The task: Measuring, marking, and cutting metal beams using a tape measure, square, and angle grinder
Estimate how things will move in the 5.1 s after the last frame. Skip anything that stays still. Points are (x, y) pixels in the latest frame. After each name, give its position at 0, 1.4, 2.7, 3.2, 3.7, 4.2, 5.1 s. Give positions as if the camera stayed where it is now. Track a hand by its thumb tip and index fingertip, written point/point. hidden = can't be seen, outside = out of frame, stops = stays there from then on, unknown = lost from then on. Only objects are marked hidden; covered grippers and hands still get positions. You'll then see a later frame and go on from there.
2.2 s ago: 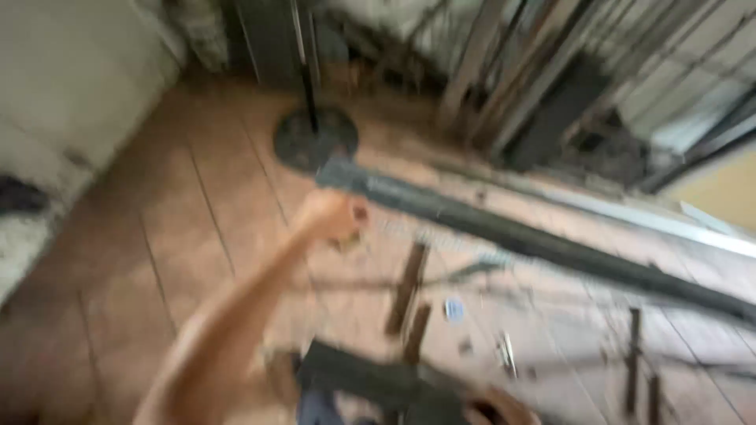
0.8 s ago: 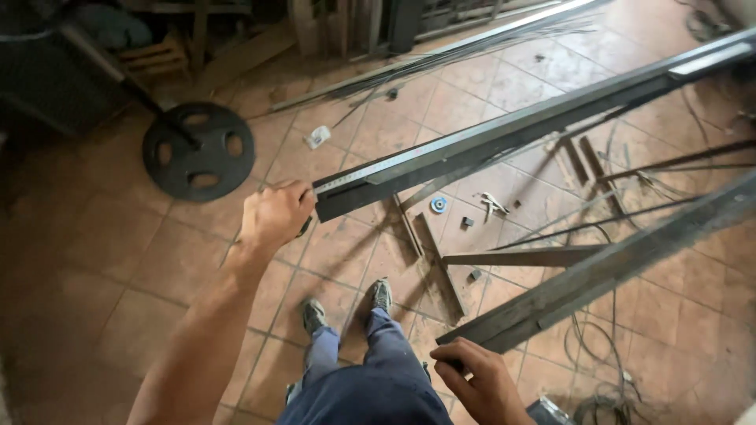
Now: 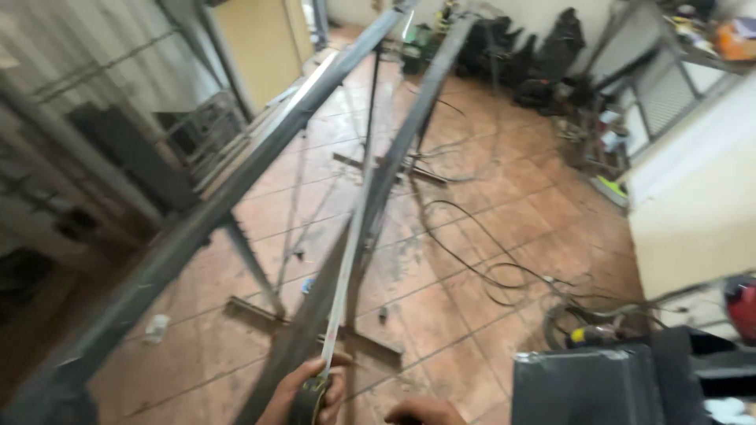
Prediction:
yellow and black tape measure: (310, 399) hidden (510, 66) (477, 38) (437, 21) (411, 32) (418, 25)
left hand: (324, 361)/(350, 362) (475, 130)/(480, 133) (510, 58)/(514, 62) (468, 31)/(473, 35) (436, 14)/(434, 22) (402, 21)/(404, 27) (406, 16)/(408, 19)

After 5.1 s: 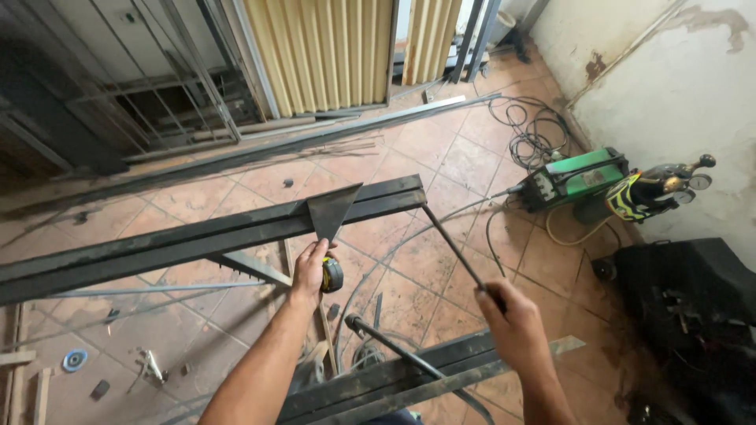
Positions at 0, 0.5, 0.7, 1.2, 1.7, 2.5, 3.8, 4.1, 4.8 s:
yellow and black tape measure: (331, 275) outside outside outside outside outside outside outside outside
long pointed metal scribing rod: (458, 254) (374, 365) (407, 394) (628, 364) (616, 320) outside outside outside outside
left hand: (324, 239)/(332, 245) (409, 422)/(428, 360) outside/(433, 422) outside (470, 410)/(457, 418) outside outside outside outside
right hand: (482, 294)/(478, 297) (397, 424)/(394, 416) outside (603, 375)/(598, 366) (596, 344)/(590, 338) outside outside outside outside

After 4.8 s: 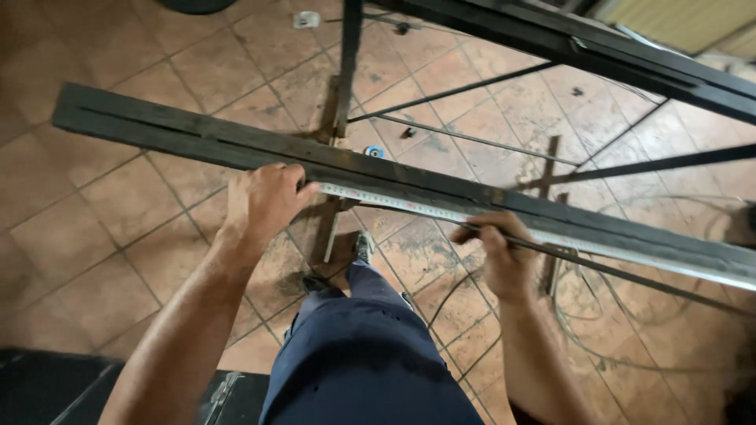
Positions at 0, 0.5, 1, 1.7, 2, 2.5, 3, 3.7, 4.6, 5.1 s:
yellow and black tape measure: (300, 187) (288, 176) (286, 172) (285, 165) (286, 166) (287, 165) (288, 164) (286, 163) (289, 332) (396, 348)
long pointed metal scribing rod: (608, 272) (509, 182) (489, 179) (480, 184) (479, 184) (478, 185) (481, 180) (474, 217) outside outside
left hand: (317, 194)/(295, 192) (314, 188)/(290, 192) (303, 181)/(292, 192) (290, 176)/(287, 194) (293, 177)/(290, 192) (293, 177)/(289, 192) (293, 178)/(292, 190) (294, 178)/(292, 193) (330, 304)/(330, 297) (395, 316)/(391, 320)
right hand: (481, 225)/(468, 221) (365, 184)/(363, 184) (359, 182)/(359, 184) (360, 186)/(358, 189) (360, 185)/(360, 189) (359, 185)/(359, 188) (362, 182)/(362, 185) (362, 178)/(360, 177) (458, 398)/(450, 389) outside

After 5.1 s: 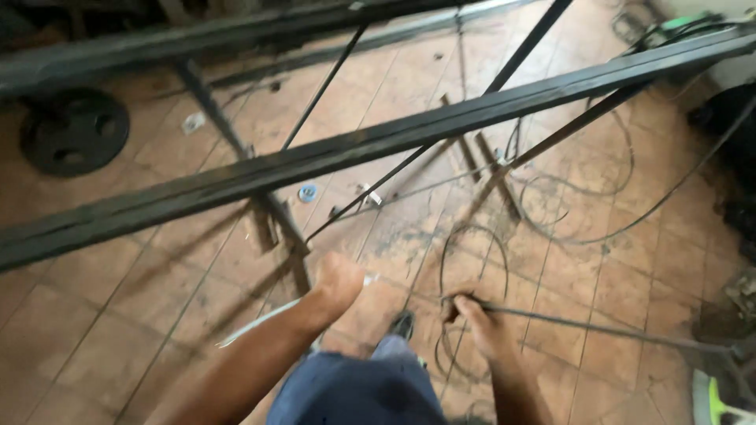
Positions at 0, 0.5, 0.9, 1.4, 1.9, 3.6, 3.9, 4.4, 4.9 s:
yellow and black tape measure: (343, 287) (452, 258) (503, 202) (406, 106) (335, 35) hidden (326, 6) stops
dark triangular metal square: hidden hidden outside outside outside outside outside (526, 163) (364, 205)
long pointed metal scribing rod: (597, 328) (674, 326) (696, 287) (657, 128) (581, 92) outside outside (472, 100) (412, 134)
left hand: (351, 278)/(352, 285) (463, 253)/(464, 266) (522, 191)/(515, 196) (481, 63)/(468, 74) outside/(336, 4) outside (679, 21)/(683, 27) (528, 161)/(510, 146) (370, 222)/(364, 210)
right hand: (461, 298)/(448, 297) (580, 262)/(560, 263) (623, 227)/(622, 218) (625, 109)/(613, 109) (560, 79)/(530, 99) (747, 33)/(714, 43) (682, 29)/(673, 35) (521, 150)/(510, 156) (401, 137)/(417, 157)

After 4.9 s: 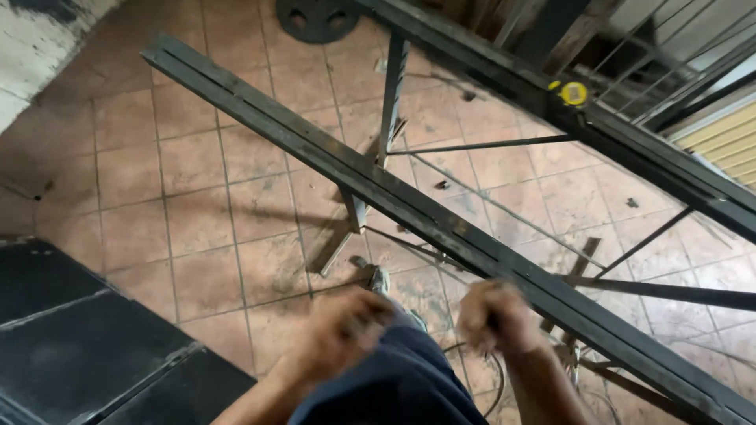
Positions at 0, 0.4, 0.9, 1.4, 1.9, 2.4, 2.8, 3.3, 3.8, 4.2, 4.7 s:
dark triangular metal square: (369, 325) (265, 175) (265, 107) (297, 113) (304, 118) (305, 120) (305, 113) (309, 108) (312, 106) (315, 113) (310, 113)
long pointed metal scribing rod: (496, 301) (544, 264) (380, 266) (381, 217) (379, 219) (386, 220) (386, 214) (389, 212) (386, 214) (392, 215) (320, 221)
long narrow steel strip with mitred end: (455, 251) (455, 251) (455, 251) (412, 256) (415, 246) (397, 246) (390, 236) (388, 223) (384, 212) (382, 204) (383, 189)
left hand: (372, 325)/(381, 309) (252, 203)/(261, 191) (250, 148)/(267, 109) (286, 146)/(299, 112) (281, 145)/(300, 123) (288, 137)/(301, 130) (291, 134)/(297, 133) (295, 129)/(295, 133) (296, 127)/(296, 132) (297, 135)/(297, 135) (297, 142)/(294, 136)
right hand: (484, 292)/(476, 323) (486, 229)/(467, 222) (383, 222)/(398, 219) (383, 198)/(389, 203) (386, 197)/(403, 202) (380, 203)/(390, 212) (380, 196)/(389, 207) (383, 194)/(392, 207) (382, 195)/(392, 206) (384, 198)/(398, 209) (303, 171)/(308, 195)

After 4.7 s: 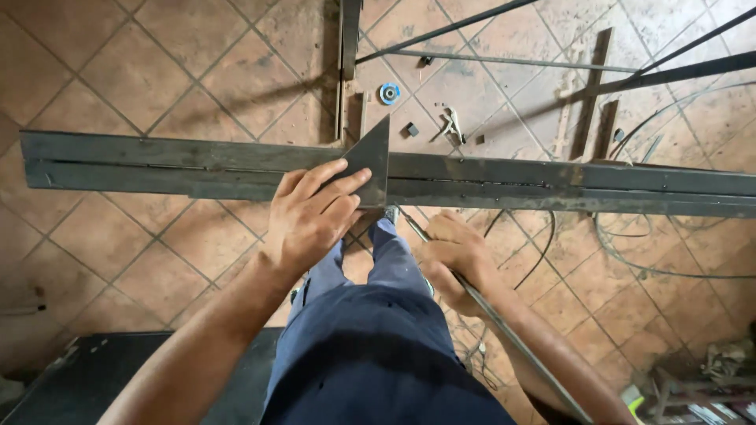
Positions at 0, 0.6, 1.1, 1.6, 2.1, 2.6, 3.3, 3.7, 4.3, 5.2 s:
dark triangular metal square: (366, 168) (366, 162) (370, 158) (367, 165) (366, 163) (382, 147) (363, 166) (357, 173) (347, 169) (392, 177)
long pointed metal scribing rod: (496, 321) (474, 295) (482, 304) (466, 294) (472, 303) (538, 363) outside (516, 331) (545, 233) (555, 215)
long narrow steel strip with mitred end: (490, 203) (490, 203) (490, 203) (490, 203) (490, 203) (490, 203) (490, 203) (490, 203) (534, 199) (505, 198)
left hand: (362, 205)/(355, 201) (363, 198)/(356, 197) (363, 200)/(357, 200) (364, 201)/(358, 196) (365, 203)/(359, 200) (361, 209)/(366, 201) (350, 199)/(345, 194) (342, 234)/(329, 239) (277, 190)/(294, 210) (397, 201)/(411, 213)
right hand: (428, 266)/(430, 271) (411, 237)/(425, 256) (428, 254)/(435, 268) (404, 284)/(417, 294) (408, 239)/(421, 256) (458, 265)/(452, 288) (445, 334)/(427, 329) (479, 275)/(493, 252) (519, 209)/(531, 219) (527, 202)/(551, 203)

